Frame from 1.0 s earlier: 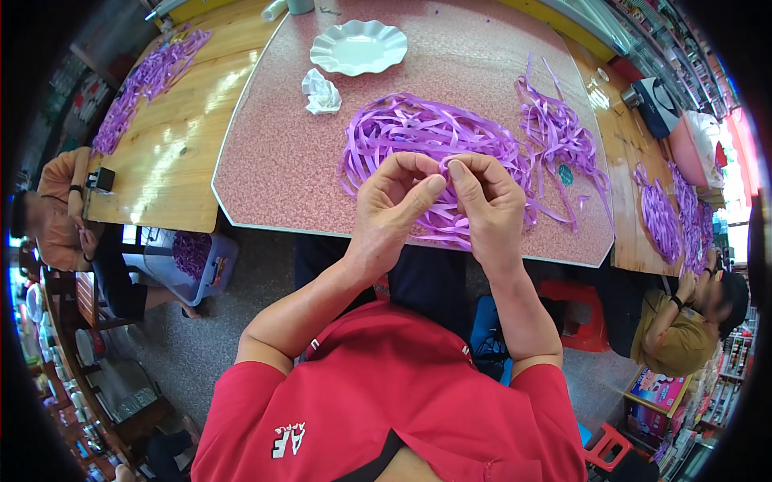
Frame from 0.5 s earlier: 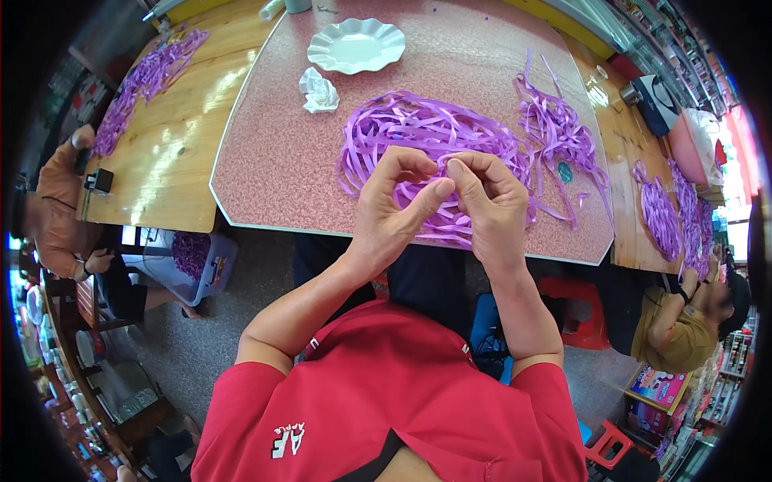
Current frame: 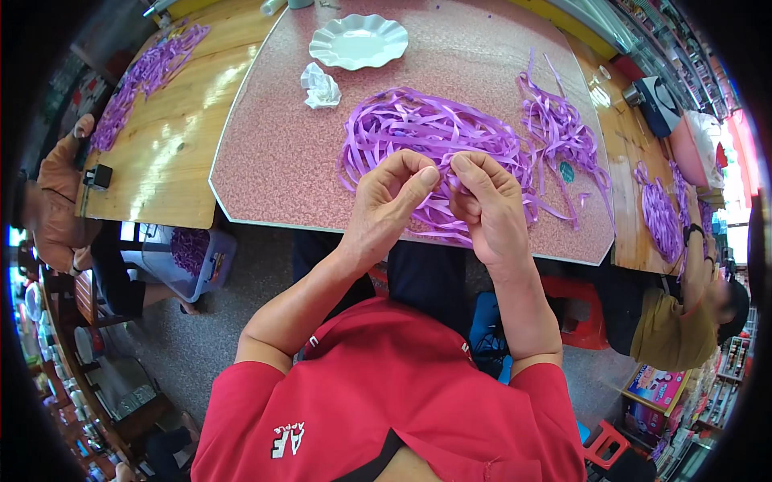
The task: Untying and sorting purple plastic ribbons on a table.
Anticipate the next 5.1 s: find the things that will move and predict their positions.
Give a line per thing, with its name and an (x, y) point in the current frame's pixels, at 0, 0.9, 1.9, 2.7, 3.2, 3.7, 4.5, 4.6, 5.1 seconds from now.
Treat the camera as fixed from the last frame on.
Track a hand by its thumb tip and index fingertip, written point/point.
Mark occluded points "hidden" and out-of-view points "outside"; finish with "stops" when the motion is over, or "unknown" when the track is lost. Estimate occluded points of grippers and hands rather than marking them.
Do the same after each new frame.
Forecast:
knotted purple ribbon: (445, 166) (432, 180) (457, 185) (452, 177) (446, 187) (436, 182) (439, 171) (440, 170) (438, 164)
left hand: (432, 173)/(437, 177) (416, 168)/(415, 170) (452, 177)/(445, 201) (424, 188)/(423, 185) (433, 196)/(434, 188) (421, 160)/(432, 165) (434, 179)/(441, 164) (434, 178)/(442, 165) (433, 172)/(433, 167)
right hand: (461, 163)/(452, 161) (455, 189)/(452, 175) (454, 186)/(454, 177) (470, 172)/(463, 160) (455, 177)/(447, 178) (448, 187)/(448, 179) (449, 182)/(450, 172) (449, 181)/(450, 171) (451, 172)/(454, 163)

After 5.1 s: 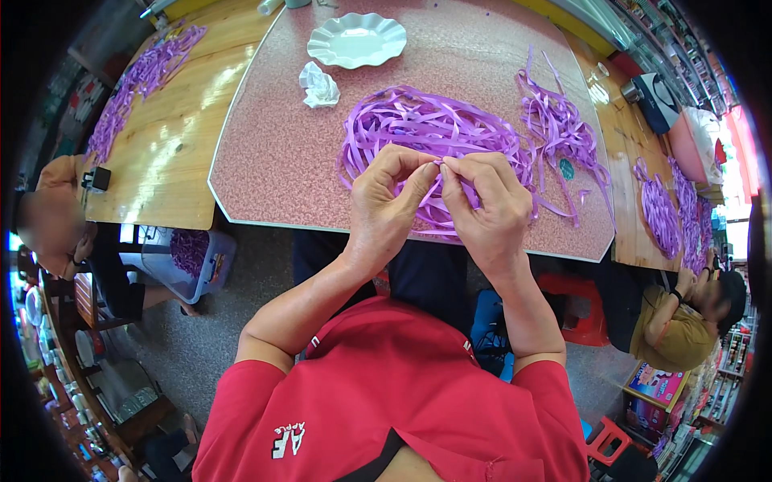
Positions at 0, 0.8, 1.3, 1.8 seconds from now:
left hand: (434, 170)/(434, 165) (431, 173)/(436, 166) (423, 175)/(417, 164) (426, 183)/(423, 164)

